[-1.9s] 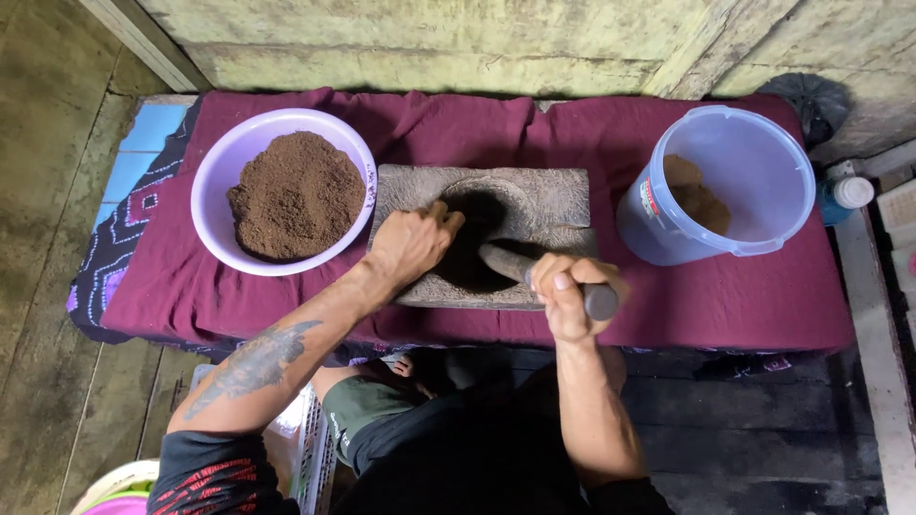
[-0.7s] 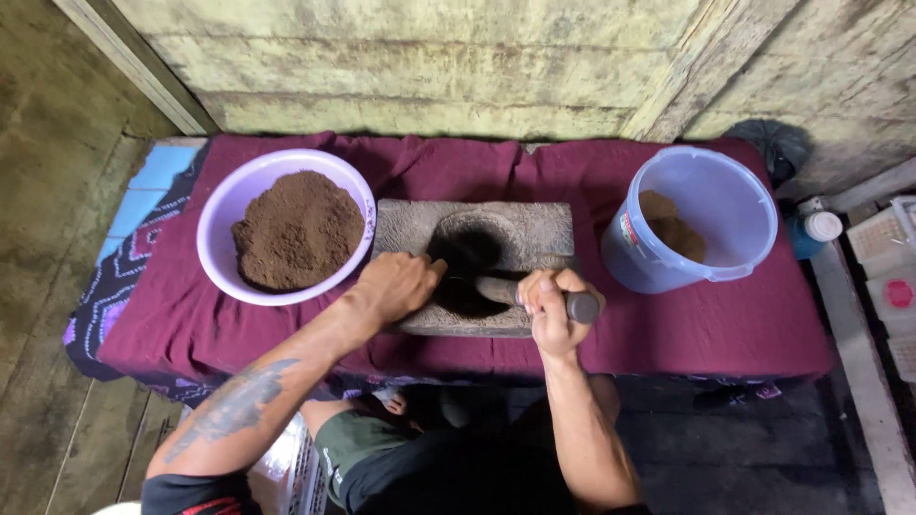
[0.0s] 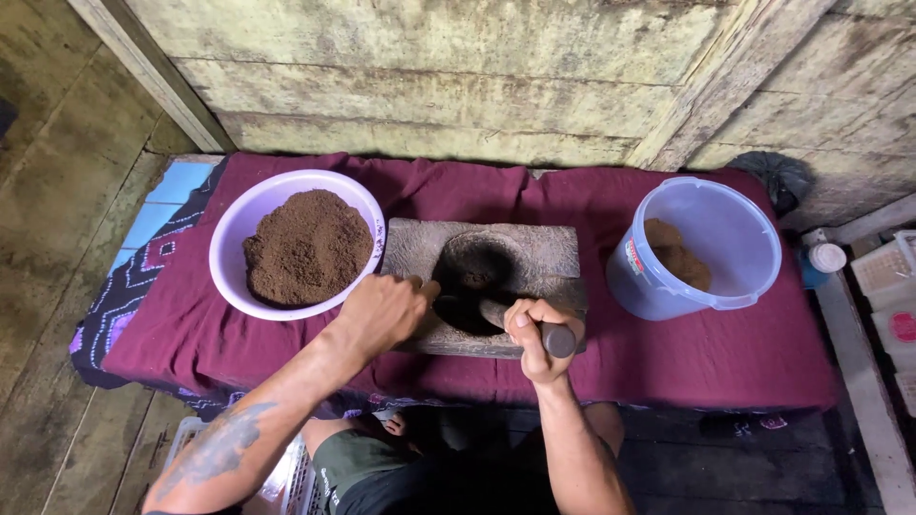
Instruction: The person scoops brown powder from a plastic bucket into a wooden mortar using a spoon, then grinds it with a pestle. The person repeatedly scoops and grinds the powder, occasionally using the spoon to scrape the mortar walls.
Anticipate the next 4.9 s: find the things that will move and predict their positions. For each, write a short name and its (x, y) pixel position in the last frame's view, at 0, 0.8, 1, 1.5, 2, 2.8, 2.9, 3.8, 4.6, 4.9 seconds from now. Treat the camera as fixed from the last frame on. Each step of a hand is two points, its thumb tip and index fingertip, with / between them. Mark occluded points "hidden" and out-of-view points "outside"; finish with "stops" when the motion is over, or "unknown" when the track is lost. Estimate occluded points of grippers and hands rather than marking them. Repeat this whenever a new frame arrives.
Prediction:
wooden pestle: (515, 323) (519, 328) (508, 319) (537, 328) (506, 316) (554, 338) (522, 321) (516, 348) (489, 355) (450, 333)
metal spoon: (457, 281) (462, 290) (460, 290) (455, 288) (450, 287) (455, 309) (454, 307) (447, 296) stops
left hand: (415, 301)/(398, 313) (431, 290)/(420, 300) (406, 294)/(396, 300) (436, 291)/(431, 295) (416, 301)/(406, 314) (431, 307)/(419, 319) (412, 308)/(407, 318) (424, 294)/(413, 301) (432, 292)/(433, 297) (418, 295)/(418, 300)
right hand: (516, 313)/(525, 343) (527, 325)/(528, 351) (511, 312)/(521, 342) (566, 338)/(576, 366) (508, 309)/(520, 336) (580, 355)/(590, 378) (535, 327)/(536, 342) (537, 365)/(545, 386) (473, 358)/(494, 392) (427, 347)/(448, 375)

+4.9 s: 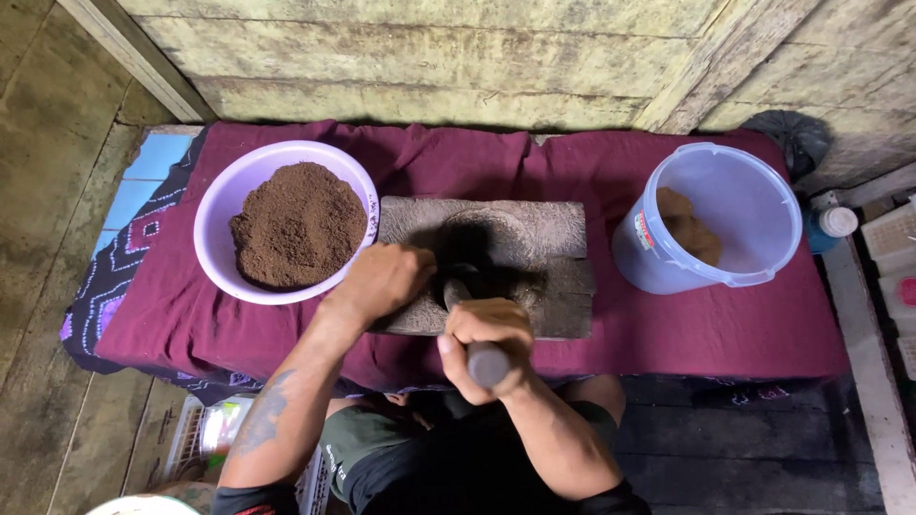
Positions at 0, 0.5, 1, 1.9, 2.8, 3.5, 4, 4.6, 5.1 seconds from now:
wooden pestle: (468, 318) (510, 311) (542, 295) (553, 285) (563, 312) (507, 314) (519, 319) (495, 311) (537, 324)
metal spoon: (458, 269) (464, 244) (453, 272) hidden hidden hidden hidden (452, 247) (473, 272)
left hand: (426, 270)/(425, 274) (425, 249)/(422, 258) (420, 282)/(416, 281) (421, 272)/(415, 275) (440, 248)/(428, 256) (428, 247)/(418, 243) (455, 261)/(459, 261) (442, 242)/(450, 235) (458, 265)/(462, 266)
right hand: (444, 333)/(467, 361) (507, 314)/(516, 334) (559, 286)/(563, 313) (579, 284)/(581, 310) (576, 337)/(589, 355) (487, 316)/(502, 343) (526, 325)/(538, 351) (486, 310)/(501, 335) (549, 345)/(565, 370)

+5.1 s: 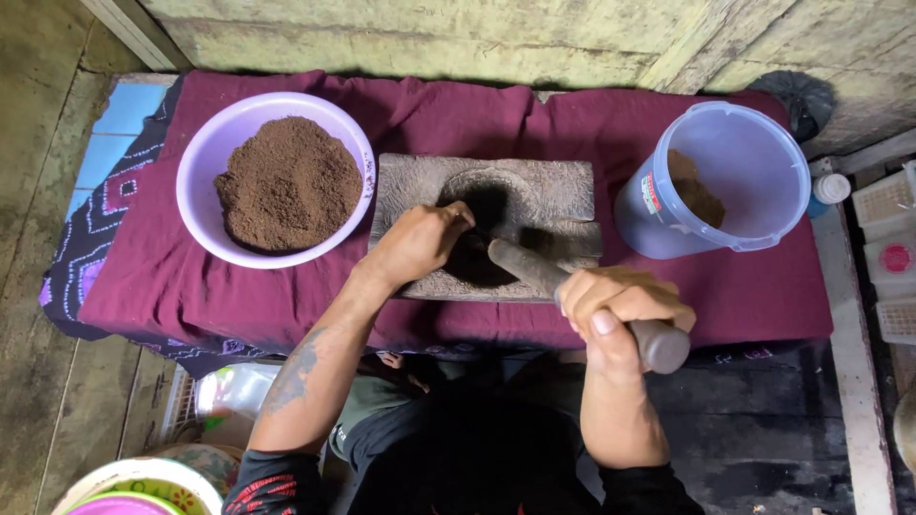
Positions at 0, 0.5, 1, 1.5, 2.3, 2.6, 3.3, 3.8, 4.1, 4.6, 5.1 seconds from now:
wooden pestle: (568, 289) (517, 273) (580, 282) (518, 276) (523, 265) (550, 269) (513, 262) (581, 261) (546, 276) (547, 257) (526, 253)
metal spoon: (479, 233) (467, 204) (469, 235) (481, 204) (475, 199) (479, 225) (475, 229) (472, 232) (469, 220) stops
left hand: (464, 226)/(468, 227) (455, 203)/(464, 200) (464, 215)/(465, 216) (459, 207)/(473, 210) (454, 204)/(465, 206) (465, 219)/(468, 227) (458, 203)/(459, 209) (459, 217)/(459, 220) (456, 200)/(461, 199) (457, 205)/(463, 213) (457, 202)/(459, 202)
right hand: (583, 312)/(596, 336) (514, 275)/(527, 300) (603, 311)/(605, 335) (517, 277)/(528, 303) (521, 266)/(533, 295) (559, 282)/(572, 309) (506, 267)/(525, 292) (593, 289)/(605, 314) (552, 288)/(561, 313) (568, 264)/(577, 291) (527, 256)/(536, 284)

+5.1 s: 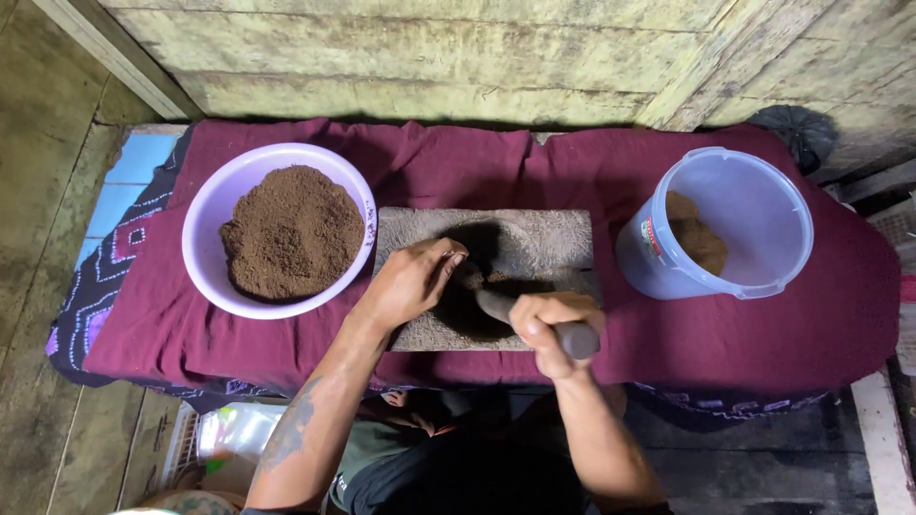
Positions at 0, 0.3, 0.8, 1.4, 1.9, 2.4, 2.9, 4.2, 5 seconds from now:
wooden pestle: (527, 316) (528, 321) (539, 318) (561, 335) (522, 314) (528, 344) (535, 336) (551, 356) (539, 373)
metal spoon: (469, 272) (479, 255) (466, 260) (472, 261) (473, 248) (475, 278) (492, 253) (468, 288) (469, 288)
left hand: (458, 260)/(460, 259) (457, 262)/(467, 263) (459, 254)/(461, 252) (456, 259)/(465, 259) (460, 249)/(470, 248) (466, 260)/(469, 261) (481, 247)/(487, 251) (452, 264)/(465, 255) (454, 279)/(461, 282)
right hand: (527, 321)/(538, 347) (535, 327)/(545, 352) (541, 317)/(552, 348) (592, 333)/(601, 352) (524, 304)/(536, 331) (541, 342)/(556, 368) (539, 339)/(550, 363) (543, 377)/(554, 393) (546, 392)/(555, 420)

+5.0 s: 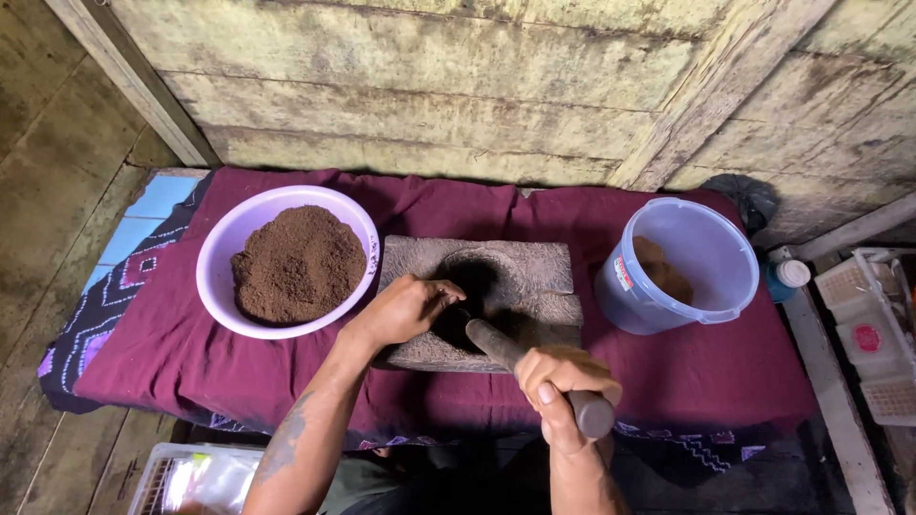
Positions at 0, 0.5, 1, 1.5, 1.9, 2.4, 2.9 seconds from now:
wooden pestle: (525, 366) (495, 344) (519, 351) (505, 342) (539, 358) (507, 341) (551, 328)
metal spoon: (464, 310) (465, 275) (467, 306) (472, 277) (475, 313) (469, 280) (473, 316)
left hand: (450, 301)/(457, 306) (444, 278)/(455, 280) (450, 300)/(462, 298) (450, 282)/(465, 280) (463, 304)/(472, 307) (451, 288)/(465, 286) (457, 308)/(468, 310)
right hand: (531, 380)/(539, 411) (484, 346)/(496, 371) (532, 358)/(540, 377) (502, 342)/(509, 364) (559, 368)/(567, 392) (509, 342)/(516, 366) (571, 318)/(575, 346)

